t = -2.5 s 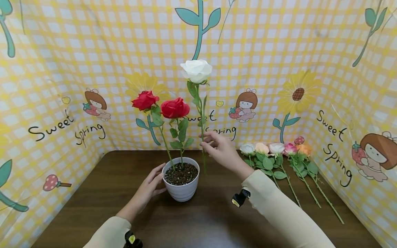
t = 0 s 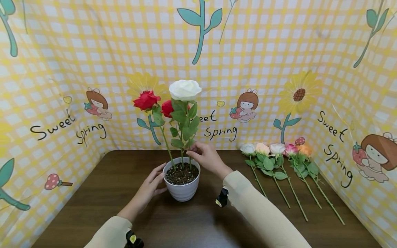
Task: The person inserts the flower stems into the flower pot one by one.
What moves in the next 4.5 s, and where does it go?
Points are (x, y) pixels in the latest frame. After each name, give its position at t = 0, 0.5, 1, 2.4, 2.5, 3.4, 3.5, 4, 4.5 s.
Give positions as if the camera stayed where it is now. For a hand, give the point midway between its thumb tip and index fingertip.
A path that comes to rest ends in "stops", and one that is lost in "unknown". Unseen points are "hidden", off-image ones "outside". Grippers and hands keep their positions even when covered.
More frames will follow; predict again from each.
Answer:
right hand: (182, 152) (183, 153) (183, 154) (182, 157) (183, 157) (182, 154) (182, 153) (188, 154) (207, 161)

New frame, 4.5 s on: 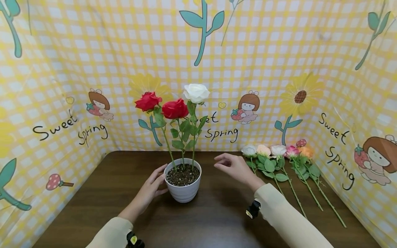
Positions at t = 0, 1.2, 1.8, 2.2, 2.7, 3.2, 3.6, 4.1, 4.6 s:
white rose: (254, 169) (254, 169) (256, 176) (256, 176) (260, 173) (260, 161) (259, 148) (254, 134) (239, 112)
right hand: (208, 162) (253, 188) (253, 191) (253, 190) (254, 185) (254, 175) (252, 167) (243, 158) (228, 144)

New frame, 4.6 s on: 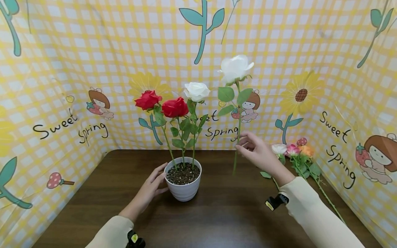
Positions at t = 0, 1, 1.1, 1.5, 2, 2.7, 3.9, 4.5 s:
white rose: (239, 110) (193, 105) (190, 111) (175, 120) (171, 125) (168, 127) (166, 135) (164, 133)
right hand: (228, 142) (184, 142) (180, 144) (169, 147) (166, 150) (165, 154) (165, 160) (164, 161)

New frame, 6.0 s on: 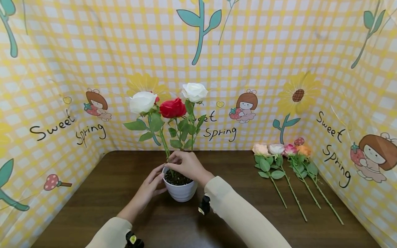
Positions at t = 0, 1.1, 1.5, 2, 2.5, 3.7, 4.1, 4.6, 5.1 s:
peach rose: (270, 175) (270, 175) (270, 175) (270, 175) (270, 175) (269, 174) (271, 175) (268, 170) (261, 162)
right hand: (161, 163) (176, 162) (192, 161) (223, 164) (250, 171) (264, 181) (265, 182) (262, 177) (256, 170)

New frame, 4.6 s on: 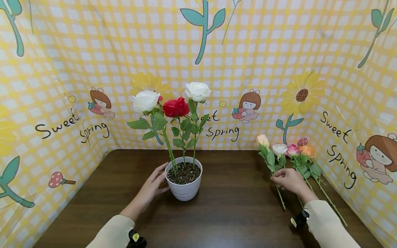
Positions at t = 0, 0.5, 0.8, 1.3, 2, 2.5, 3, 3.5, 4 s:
peach rose: (272, 169) (266, 161) (261, 152) (251, 140) (226, 127) (208, 122) (194, 123) (183, 127) (181, 132)
right hand: (265, 177) (259, 170) (255, 165) (245, 159) (222, 151) (203, 146) (188, 145) (178, 149) (175, 150)

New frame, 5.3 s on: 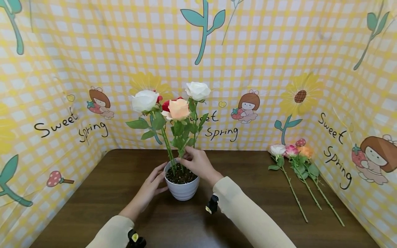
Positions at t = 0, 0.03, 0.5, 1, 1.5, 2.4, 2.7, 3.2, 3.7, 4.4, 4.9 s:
right hand: (172, 157) (172, 157) (172, 158) (173, 160) (174, 162) (173, 161) (175, 160) (185, 159) (213, 164) (260, 167) (281, 181)

